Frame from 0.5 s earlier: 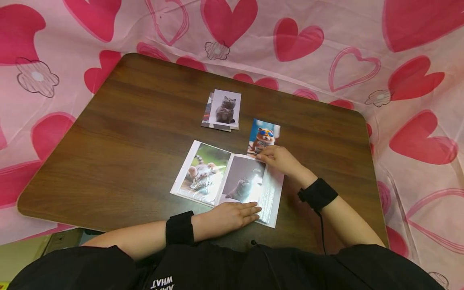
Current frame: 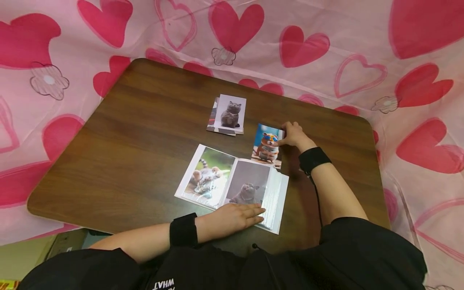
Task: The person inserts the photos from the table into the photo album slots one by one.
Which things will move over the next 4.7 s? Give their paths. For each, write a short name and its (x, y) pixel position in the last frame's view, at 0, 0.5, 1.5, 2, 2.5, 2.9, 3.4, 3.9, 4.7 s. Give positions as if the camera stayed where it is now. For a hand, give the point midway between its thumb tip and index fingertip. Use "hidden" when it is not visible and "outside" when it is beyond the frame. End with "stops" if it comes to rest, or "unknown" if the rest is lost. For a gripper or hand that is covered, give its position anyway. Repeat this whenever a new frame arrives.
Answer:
blue photo of animal in sunglasses: (268, 146) (274, 144) (264, 121) (236, 127) (233, 129) (230, 124) (225, 133) (230, 142) (217, 155)
left hand: (252, 221) (254, 217) (205, 200) (207, 201) (207, 196) (207, 197) (207, 196) (207, 197) (208, 205)
right hand: (277, 135) (279, 131) (276, 125) (252, 132) (249, 129) (247, 127) (242, 133) (242, 137) (230, 138)

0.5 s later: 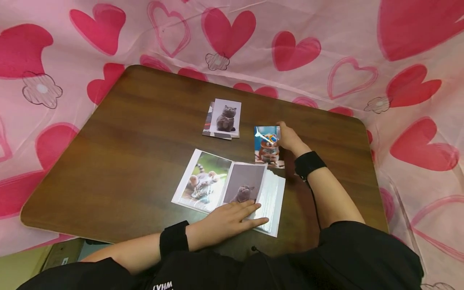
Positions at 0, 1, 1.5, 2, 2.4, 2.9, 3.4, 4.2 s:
blue photo of animal in sunglasses: (269, 147) (258, 124) (231, 131) (228, 132) (225, 128) (220, 137) (225, 145) (213, 159)
left hand: (251, 220) (202, 205) (204, 206) (204, 201) (204, 202) (204, 201) (203, 201) (205, 210)
right hand: (275, 134) (271, 127) (248, 135) (245, 132) (243, 130) (237, 136) (237, 140) (226, 142)

